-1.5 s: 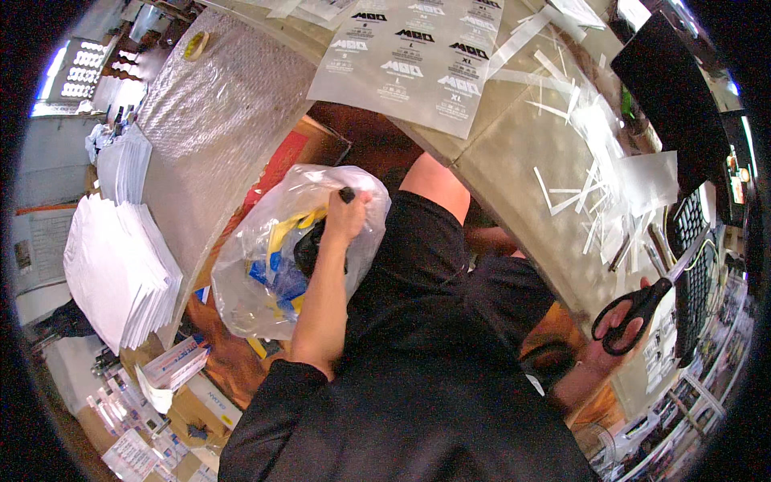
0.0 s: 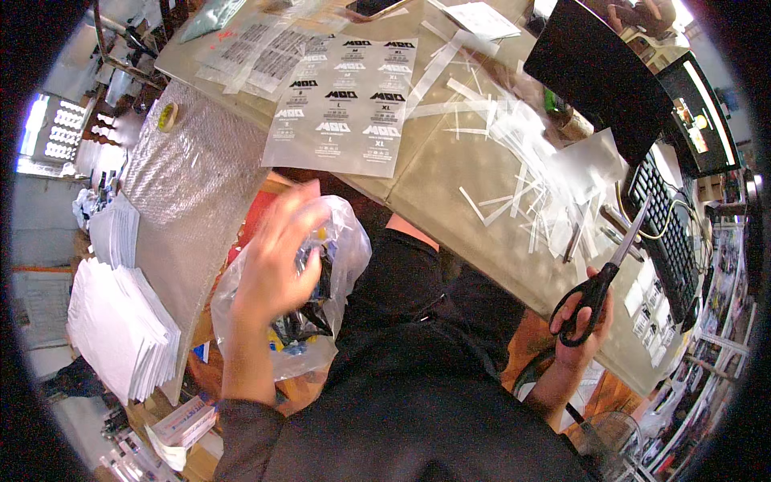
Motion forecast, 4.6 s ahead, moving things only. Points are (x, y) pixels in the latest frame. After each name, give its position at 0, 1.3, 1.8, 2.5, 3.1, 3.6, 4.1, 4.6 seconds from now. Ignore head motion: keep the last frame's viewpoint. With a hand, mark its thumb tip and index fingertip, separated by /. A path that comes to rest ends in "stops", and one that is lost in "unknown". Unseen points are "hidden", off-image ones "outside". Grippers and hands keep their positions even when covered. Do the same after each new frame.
black-handled scissors: (606, 275) (501, 298) (494, 288) (493, 290) (492, 285) (493, 281) (495, 280) (496, 275)
translucent printed label sheet: (341, 106) (467, 154) (472, 159) (473, 164) (475, 169) (475, 173) (481, 167) (482, 170)
left hand: (310, 254)/(326, 216) (471, 243)/(484, 229) (476, 249)/(485, 241) (478, 249)/(485, 242) (480, 247)/(487, 244) (477, 256)/(487, 245) (465, 243)/(494, 210) (467, 252)/(493, 221)
right hand: (590, 312)/(592, 270) (498, 339)/(486, 306) (488, 328)/(480, 296) (476, 331)/(480, 297) (473, 324)/(481, 294) (475, 320)/(480, 292) (476, 319)/(483, 291) (476, 309)/(484, 283)

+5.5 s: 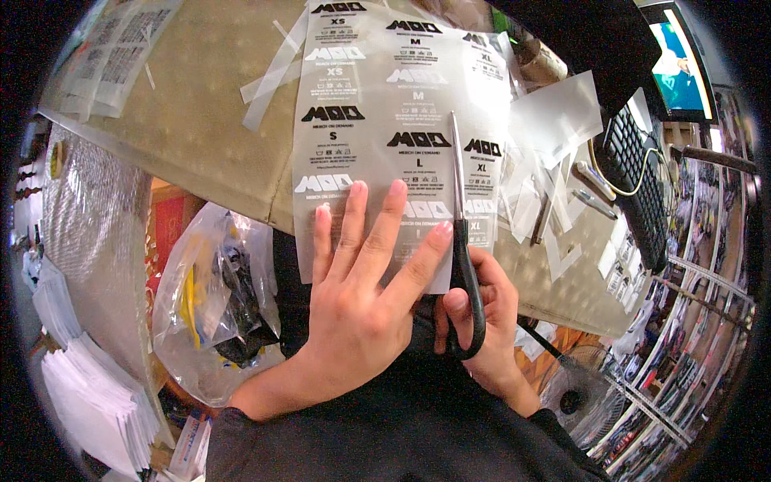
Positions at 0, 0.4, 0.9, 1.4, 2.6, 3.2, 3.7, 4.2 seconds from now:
black-handled scissors: (461, 235) (463, 207) (466, 173) (464, 143) (573, 226) (570, 222) (592, 185) (596, 188)
translucent printed label sheet: (404, 139) (393, 121) (363, 111) (356, 100) (353, 67) stops
strip of XL labels: hidden hidden (485, 91) (485, 91) (485, 91) (434, 31) (488, 212) (446, 187)
left hand: (398, 279)/(436, 229) (406, 276)/(439, 233) (406, 280)/(439, 237) (409, 285)/(442, 239) (496, 195)/(505, 116) (449, 41)/(443, 12) (383, 294)/(442, 264) (499, 350)/(514, 318)
right hand: (441, 294)/(447, 250) (446, 263)/(450, 227) (447, 225)/(452, 193) (444, 179)/(449, 162) (576, 270)/(544, 225) (558, 274)/(539, 224) (558, 223)/(563, 189) (559, 203)/(561, 178)

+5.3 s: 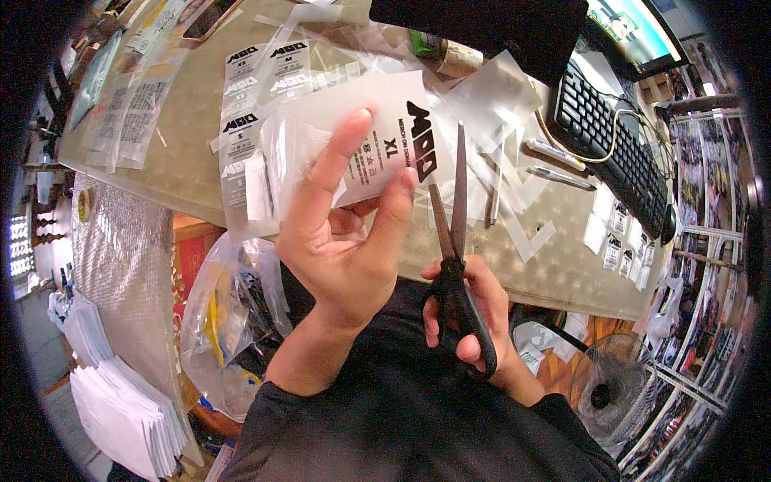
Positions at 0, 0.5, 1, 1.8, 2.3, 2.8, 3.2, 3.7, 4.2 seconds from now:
black-handled scissors: (453, 265) (456, 255) (455, 256) (453, 245) (474, 241) (438, 320) (417, 297) stops
strip of XL labels: (319, 139) (319, 152) (319, 165) (315, 161) (340, 160) (350, 144) (358, 151) stops
right hand: (456, 347)/(432, 261) (448, 346)/(433, 255) (441, 348)/(434, 259) (431, 329)/(435, 254) (450, 298)/(454, 253) (454, 372)/(426, 330) (418, 355)/(407, 308) (412, 349)/(407, 302) (407, 349)/(408, 304)

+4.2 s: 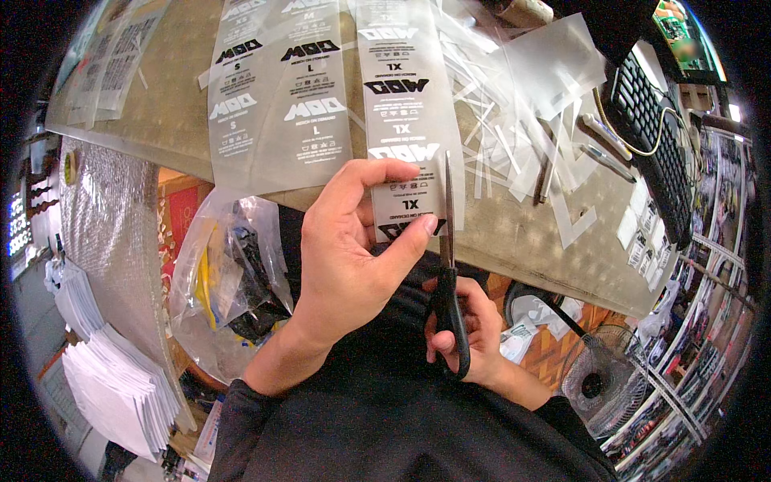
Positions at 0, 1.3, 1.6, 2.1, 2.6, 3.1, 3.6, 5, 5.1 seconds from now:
black-handled scissors: (447, 272) (461, 292) (472, 284) (481, 275) (486, 270) (490, 249) (501, 232) (617, 181) (623, 177)
strip of XL labels: (398, 92) (403, 119) (414, 129) (434, 145) (442, 154) (453, 170) (464, 182) (476, 218) (475, 228)
left hand: (428, 219)/(412, 173) (420, 173)/(390, 82) (436, 201)/(395, 86) (453, 218)/(409, 96) (452, 221)/(410, 104) (451, 242)/(436, 131) (459, 252)/(440, 140) (373, 265)/(463, 215) (376, 265)/(465, 219)
right hand: (434, 344)/(432, 283) (442, 356)/(444, 292) (443, 358)/(446, 285) (453, 355)/(457, 279) (454, 349)/(460, 276) (453, 329)/(462, 260) (470, 314)/(479, 239) (572, 237)/(583, 183) (570, 233)/(587, 180)

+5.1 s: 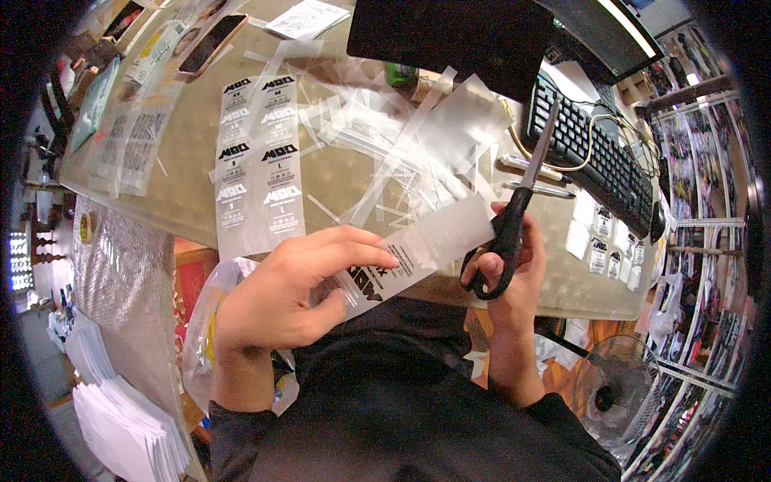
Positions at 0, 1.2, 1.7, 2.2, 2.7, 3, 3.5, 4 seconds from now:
black-handled scissors: (520, 199) (461, 265) (457, 248) (458, 241) (459, 239) (458, 235) (462, 243) (454, 313)
strip of XL labels: (398, 263) (340, 137) (350, 155) (343, 156) (342, 156) (339, 155) (340, 159) (350, 201)
left hand: (334, 293)/(385, 257) (418, 174)/(357, 110) (435, 197)/(381, 123) (430, 201)/(376, 123) (435, 194)/(387, 123) (431, 191)/(381, 119) (405, 204)/(404, 173) (374, 279)/(355, 218)
right hand: (476, 253)/(497, 211) (462, 345)/(437, 263) (446, 342)/(437, 242) (440, 336)/(440, 235) (434, 332)/(437, 240) (428, 320)/(434, 240) (441, 291)/(441, 258) (441, 362)/(442, 322)

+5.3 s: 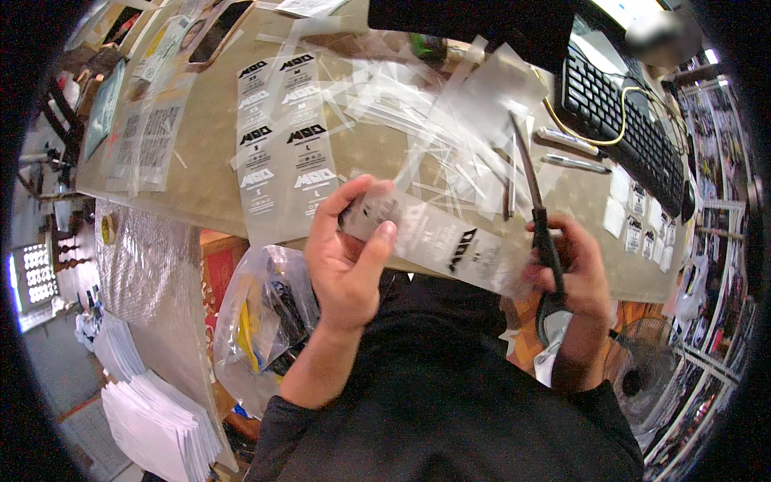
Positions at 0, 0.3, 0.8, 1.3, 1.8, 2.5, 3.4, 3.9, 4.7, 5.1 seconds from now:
black-handled scissors: (541, 223) (597, 207) (455, 333) (446, 306) (448, 305) (447, 304) (534, 227) (532, 237) (479, 278) (478, 279)
strip of XL labels: (440, 243) (480, 228) (480, 230) (481, 240) (480, 241) (480, 243) (504, 228) stops
single XL label: hidden hidden hidden hidden hidden (421, 253) (454, 269) (428, 221) (448, 215) (446, 217)
left hand: (394, 233)/(363, 183) (411, 243)/(415, 216) (425, 249)/(422, 220) (429, 265)/(425, 235) (429, 265)/(426, 236) (429, 264)/(426, 234) (437, 283)/(436, 239) (410, 248)/(418, 222) (459, 242)/(443, 215) (459, 242)/(443, 214)
right hand: (529, 278)/(530, 226) (578, 218)/(593, 186) (464, 379)/(442, 337) (446, 355)/(433, 312) (442, 355)/(434, 310) (431, 355)/(433, 312) (486, 288)/(512, 234) (505, 293)/(513, 245) (478, 343)/(461, 278) (469, 345)/(461, 281)

